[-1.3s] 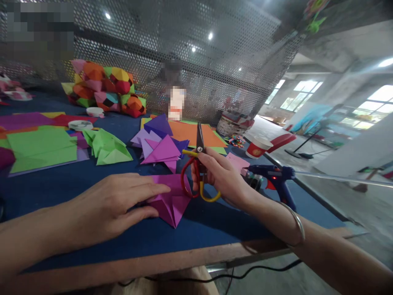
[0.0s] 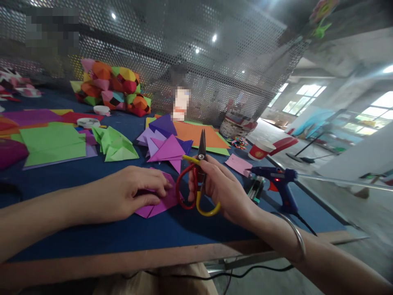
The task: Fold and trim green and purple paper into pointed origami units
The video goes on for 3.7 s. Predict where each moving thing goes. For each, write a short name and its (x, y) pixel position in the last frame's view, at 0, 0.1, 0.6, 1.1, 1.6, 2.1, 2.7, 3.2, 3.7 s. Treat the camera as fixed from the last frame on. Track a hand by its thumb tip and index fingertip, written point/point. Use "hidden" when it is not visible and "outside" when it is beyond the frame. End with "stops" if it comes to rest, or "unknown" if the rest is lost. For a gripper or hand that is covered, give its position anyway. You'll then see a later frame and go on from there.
folded magenta origami paper: (157, 199) (156, 199) (151, 196) (155, 196) (154, 198) (158, 196) (154, 193) (153, 196) (163, 182)
scissors with red and yellow handles: (200, 174) (195, 176) (175, 186) (191, 177) (202, 173) (209, 171) (199, 171) (218, 173) (218, 173)
left hand: (161, 195)/(166, 203) (160, 196)/(162, 209) (151, 196)/(172, 181) (152, 196)/(176, 179) (151, 194)/(175, 178) (154, 193)/(176, 179) (154, 158)/(157, 157) (153, 152)/(154, 157) (148, 158)/(151, 170)
right hand: (190, 159)/(193, 171) (187, 160)/(190, 173) (170, 169)/(175, 181) (180, 161)/(186, 176) (188, 159)/(197, 173) (199, 158)/(206, 171) (193, 172)/(196, 168) (160, 172)/(152, 155) (185, 176)/(169, 174)

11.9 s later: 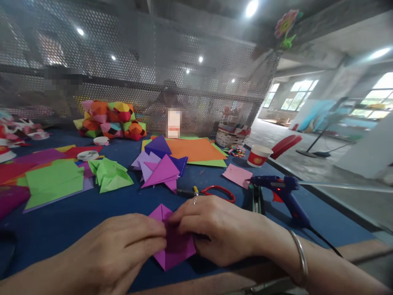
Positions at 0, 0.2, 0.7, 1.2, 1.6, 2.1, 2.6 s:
folded magenta origami paper: (171, 240) (170, 239) (163, 231) (162, 232) (163, 235) (161, 232) (160, 230)
left hand: (131, 249)/(163, 248) (130, 255)/(162, 261) (136, 260)/(164, 275) (134, 265)/(164, 278) (137, 279)/(168, 283) (145, 276)/(165, 291) unknown
right hand: (191, 235)/(181, 247) (187, 244)/(179, 252) (167, 247)/(173, 246) (160, 243)/(173, 246) (169, 261)/(180, 256) (153, 246)/(175, 239) (161, 241)/(172, 237)

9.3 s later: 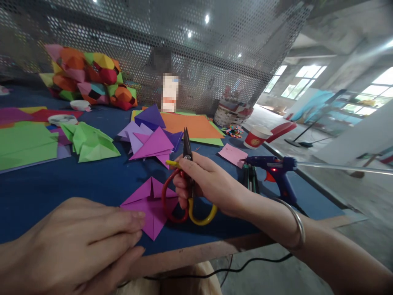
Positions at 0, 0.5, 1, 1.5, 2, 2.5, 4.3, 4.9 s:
folded magenta origami paper: hidden hidden hidden (152, 204) (163, 162) (168, 159) (176, 143) (181, 146)
scissors with red and yellow handles: (189, 179) (198, 167) (211, 136) (207, 153) (259, 166) stops
right hand: (170, 161)/(182, 177) (180, 153)/(192, 165) (197, 140)/(199, 149) (195, 155)/(195, 152) (172, 149)/(174, 149) (160, 166)/(175, 171) (181, 157)/(179, 155) (183, 159)/(173, 150)

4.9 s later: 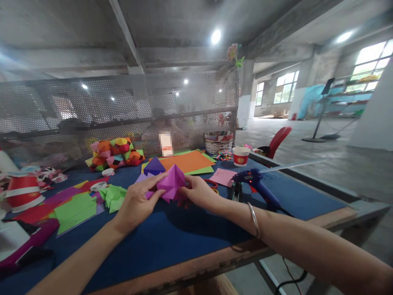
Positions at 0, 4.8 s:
folded magenta origami paper: (173, 184) (168, 197)
right hand: (177, 193)/(169, 188) (178, 204)/(177, 200)

